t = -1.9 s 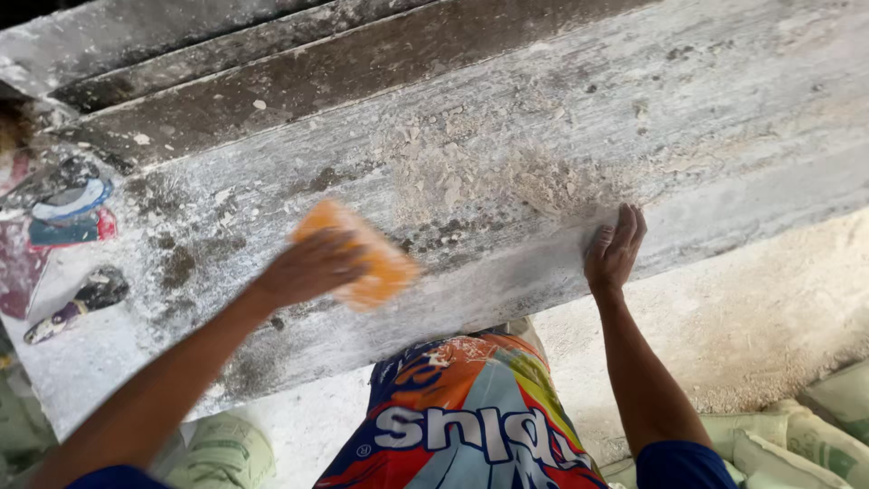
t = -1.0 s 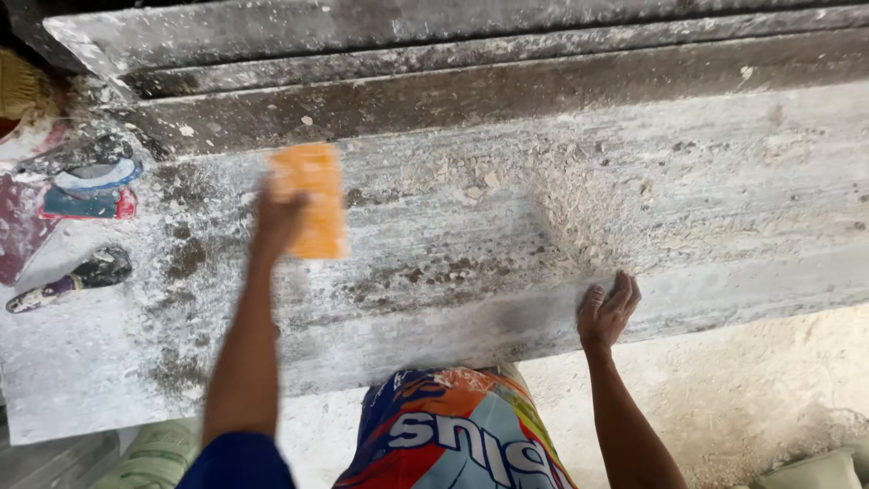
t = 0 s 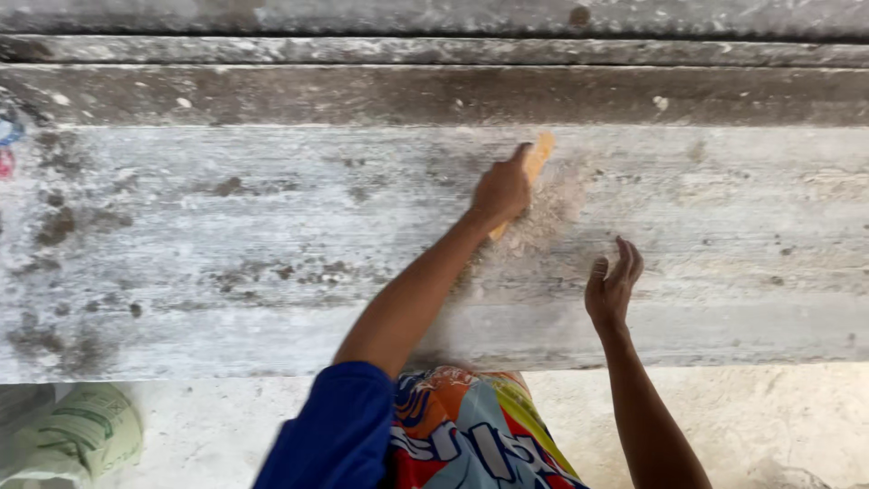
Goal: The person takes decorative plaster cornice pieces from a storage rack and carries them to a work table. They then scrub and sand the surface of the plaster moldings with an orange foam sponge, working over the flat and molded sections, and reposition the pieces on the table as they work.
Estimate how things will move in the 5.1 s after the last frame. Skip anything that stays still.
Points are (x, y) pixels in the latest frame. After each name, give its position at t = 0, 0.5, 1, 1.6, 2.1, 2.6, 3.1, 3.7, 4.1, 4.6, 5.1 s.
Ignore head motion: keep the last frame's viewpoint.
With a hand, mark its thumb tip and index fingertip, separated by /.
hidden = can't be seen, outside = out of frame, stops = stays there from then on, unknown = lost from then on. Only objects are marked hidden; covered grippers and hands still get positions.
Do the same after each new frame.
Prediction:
orange plastic scraper: (523, 183) (513, 186) (316, 259) (490, 284) (585, 296) (373, 326) (571, 383) (595, 415) (593, 355) (611, 333) (658, 332)
left hand: (529, 176)/(527, 133) (520, 168)/(514, 129) (320, 247)/(303, 227) (470, 292)/(495, 279) (600, 312)/(598, 309) (361, 350)/(390, 357) (582, 401)/(589, 398) (595, 424)/(608, 428) (596, 349)/(592, 308) (597, 345)/(610, 324) (681, 345)/(680, 346)
right hand: (600, 252)/(621, 232) (599, 273)/(621, 246) (599, 275)/(619, 246) (650, 304)/(663, 292) (611, 386)/(612, 376) (555, 435)/(541, 419) (623, 452)/(629, 439) (682, 432)/(679, 415) (640, 392)/(591, 378) (689, 384)/(655, 366) (705, 367)/(713, 358)

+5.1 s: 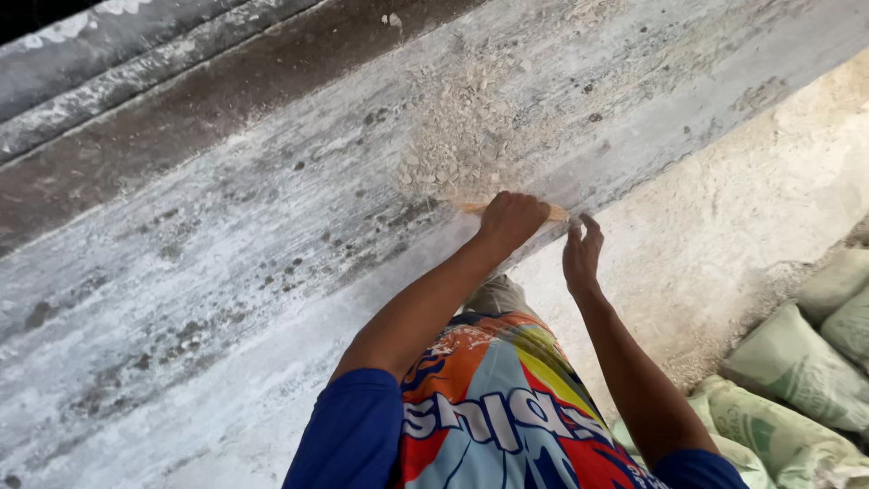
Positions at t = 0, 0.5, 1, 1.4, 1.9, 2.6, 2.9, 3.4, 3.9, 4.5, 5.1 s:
orange plastic scraper: (516, 212) (312, 288) (548, 131) (300, 238) (494, 85) (548, 16) (441, 103) outside (578, 27) (454, 221) (494, 155)
left hand: (538, 211)/(539, 212) (318, 308)/(344, 291) (573, 144)/(580, 136) (299, 207)/(270, 203) (485, 65)/(458, 36) outside (441, 82)/(426, 67) outside outside (449, 204)/(438, 202) (499, 124)/(454, 116)
right hand: (575, 218)/(583, 206) (630, 221)/(635, 207) (613, 119)/(609, 104) (590, 121)/(591, 91) (610, 108)/(611, 79) (648, 88)/(662, 61) (670, 85)/(685, 64) (679, 95)/(688, 76) (675, 94)/(685, 73) (673, 88)/(683, 67) (731, 78)/(731, 55)

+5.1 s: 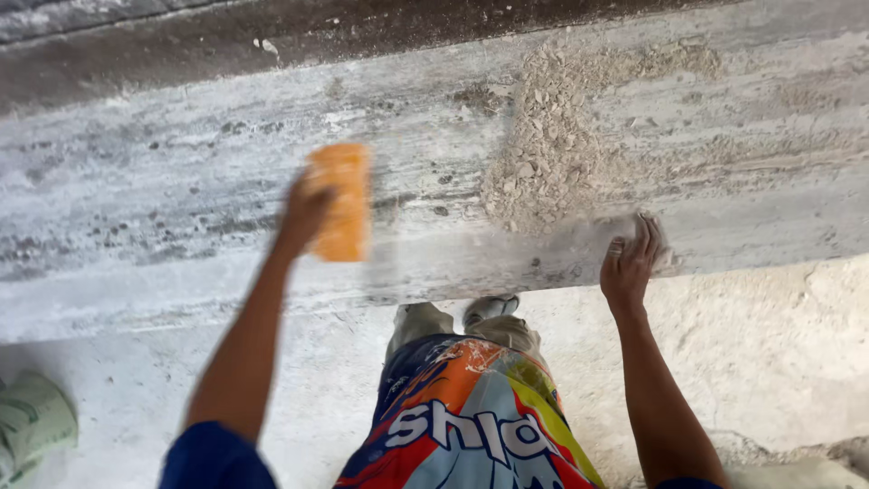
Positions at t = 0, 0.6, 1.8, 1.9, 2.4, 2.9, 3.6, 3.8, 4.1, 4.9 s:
orange plastic scraper: (338, 202) (470, 176) (539, 304) (528, 291) (603, 284) (623, 308) (617, 322) (599, 301) (640, 273) (696, 265)
left hand: (342, 176)/(318, 150) (480, 153)/(471, 115) (537, 326)/(541, 321) (528, 319)/(536, 313) (625, 305)/(629, 303) (629, 325)/(635, 321) (619, 345)/(626, 340) (593, 329)/(614, 320) (646, 294)/(653, 291) (702, 286)/(724, 282)
right hand: (616, 225)/(636, 199) (641, 251)/(668, 224) (595, 320)/(586, 307) (604, 326)/(596, 312) (624, 345)/(615, 330) (663, 333)/(641, 319) (714, 314)/(697, 302) (719, 330)/(704, 318) (715, 333)/(700, 321) (757, 355)/(741, 342)

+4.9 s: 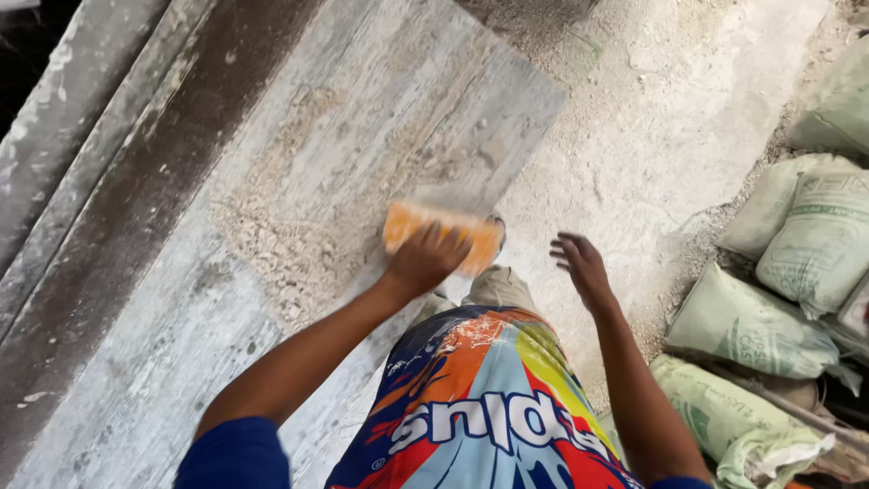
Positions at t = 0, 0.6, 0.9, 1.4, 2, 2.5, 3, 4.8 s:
orange plastic scraper: (443, 239) (526, 122) (397, 289) (436, 193) (463, 92) (471, 85) (443, 42) (301, 318)
left hand: (461, 247)/(470, 232) (541, 130)/(546, 110) (413, 296)/(417, 273) (449, 205)/(451, 189) (481, 96)/(483, 86) (491, 84)/(491, 81) (468, 42)/(467, 41) (288, 317)/(281, 321)
right hand: (562, 232)/(553, 225) (581, 124)/(576, 118) (535, 55)/(524, 58) (540, 59)/(530, 76) (549, 58)/(536, 72) (548, 60)/(534, 69) (543, 57)/(531, 65) (524, 54)/(530, 43)

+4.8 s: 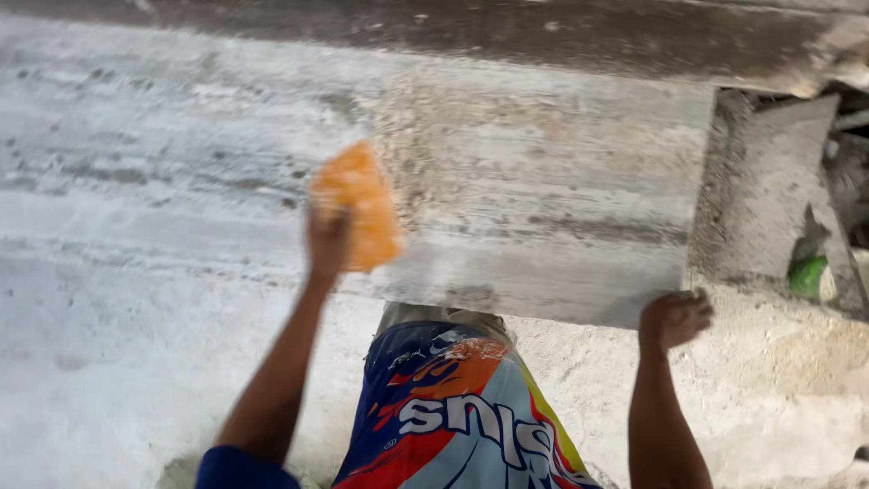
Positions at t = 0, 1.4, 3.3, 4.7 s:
orange plastic scraper: (357, 208) (270, 196) (381, 123) (541, 123)
left hand: (354, 198)/(344, 192) (290, 176)/(290, 165) (403, 106)/(397, 78) (563, 101)/(563, 85)
right hand: (689, 277)/(701, 276) (524, 238)/(550, 218) (596, 253)/(618, 236) (587, 254)/(612, 235)

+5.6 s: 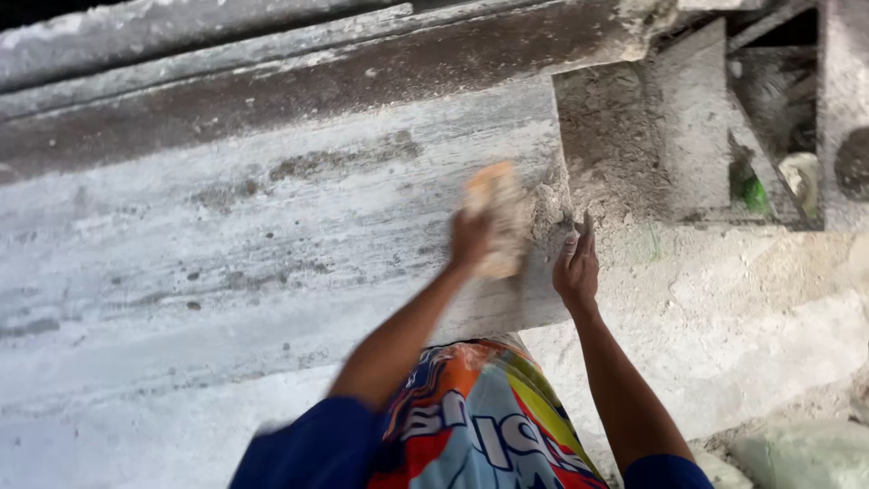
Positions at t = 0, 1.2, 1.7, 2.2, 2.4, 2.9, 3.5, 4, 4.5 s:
orange plastic scraper: (494, 217) (593, 301) (582, 306) (165, 407) outside outside outside outside outside
left hand: (509, 196)/(497, 204) (615, 281)/(628, 236) (596, 310)/(605, 266) (148, 402)/(128, 404) outside outside outside outside outside
right hand: (569, 230)/(592, 205) (632, 259)/(618, 244) (673, 231)/(670, 213) (382, 248)/(380, 253) (209, 324)/(212, 313) (74, 479)/(44, 469) outside outside outside

